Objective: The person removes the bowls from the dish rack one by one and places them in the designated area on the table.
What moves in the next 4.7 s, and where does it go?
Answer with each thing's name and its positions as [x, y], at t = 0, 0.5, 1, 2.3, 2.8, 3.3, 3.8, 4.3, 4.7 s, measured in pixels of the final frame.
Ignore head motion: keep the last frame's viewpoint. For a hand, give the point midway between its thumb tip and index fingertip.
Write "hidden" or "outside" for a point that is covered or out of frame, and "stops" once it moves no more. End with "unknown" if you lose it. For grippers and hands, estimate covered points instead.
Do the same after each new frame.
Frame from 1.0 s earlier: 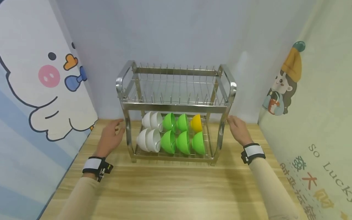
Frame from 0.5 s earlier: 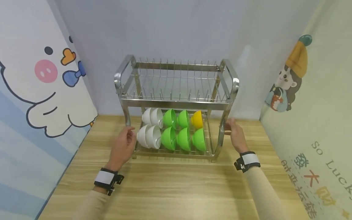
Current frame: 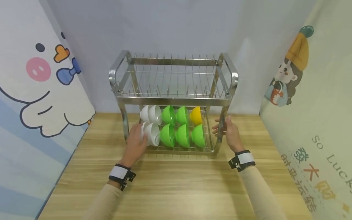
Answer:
right hand: [217, 118] [212, 119] [213, 122] [215, 127] [215, 127] [214, 128] [215, 127] [214, 128] [216, 125]

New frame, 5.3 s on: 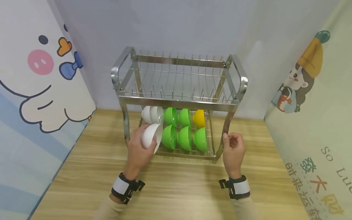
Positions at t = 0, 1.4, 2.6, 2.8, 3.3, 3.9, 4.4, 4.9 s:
white bowl: [152, 137] [180, 165] [201, 160] [207, 159] [220, 155] [234, 153] [241, 152] [244, 149]
left hand: [152, 131] [172, 150] [166, 145] [161, 142] [153, 138] [152, 137] [151, 137] [150, 135]
right hand: [221, 134] [185, 155] [205, 153] [210, 152] [223, 149] [235, 148] [242, 148] [244, 146]

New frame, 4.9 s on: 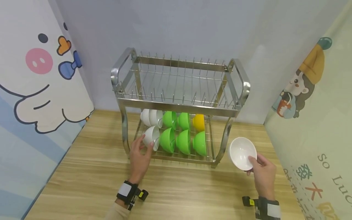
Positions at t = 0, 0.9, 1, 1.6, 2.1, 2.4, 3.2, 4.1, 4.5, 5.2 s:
white bowl: [243, 153] [238, 143] [237, 142] [233, 139] [226, 136] [224, 134] [222, 131] [224, 128] stops
right hand: [244, 151] [238, 144] [237, 143] [234, 140] [228, 137] [226, 136] [223, 133] [226, 132] stops

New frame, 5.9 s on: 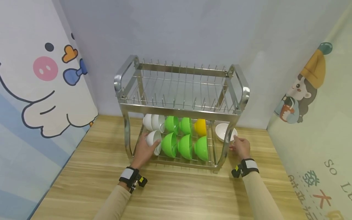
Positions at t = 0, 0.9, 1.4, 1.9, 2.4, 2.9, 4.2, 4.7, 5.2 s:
white bowl: [154, 141] [152, 140] [150, 139] [149, 139] [148, 141] [149, 145] [161, 160] [168, 167] [171, 172]
left hand: [153, 134] [154, 134] [151, 133] [150, 133] [149, 134] [148, 137] [155, 150] [161, 156] [165, 159]
right hand: [230, 136] [233, 135] [234, 135] [236, 135] [237, 135] [237, 138] [219, 158] [199, 163] [189, 165]

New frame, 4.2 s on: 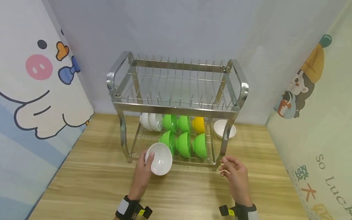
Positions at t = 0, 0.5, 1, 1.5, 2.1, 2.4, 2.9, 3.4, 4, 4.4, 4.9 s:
white bowl: [159, 159] [166, 166] [169, 170] [175, 175] [178, 177] [179, 178] [181, 175] [182, 173] [183, 173] [191, 171] [201, 169]
left hand: [153, 149] [158, 154] [163, 158] [169, 161] [171, 163] [172, 163] [172, 162] [172, 160] [171, 159] [168, 154] [161, 149]
right hand: [218, 155] [197, 161] [187, 163] [186, 165] [183, 169] [185, 169] [188, 167] [188, 165] [189, 164] [196, 163] [205, 162]

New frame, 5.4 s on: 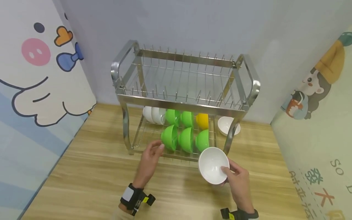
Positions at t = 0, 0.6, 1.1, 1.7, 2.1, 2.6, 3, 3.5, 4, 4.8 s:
white bowl: [214, 166] [225, 165] [234, 164] [244, 158] [250, 151] [252, 141] [246, 134] [243, 131] [241, 127] [233, 125]
left hand: [161, 141] [162, 135] [161, 134] [162, 133] [162, 133] [163, 133] stops
right hand: [218, 160] [228, 159] [237, 160] [246, 155] [252, 149] [252, 141] [248, 135] [243, 134] [241, 130] [235, 125]

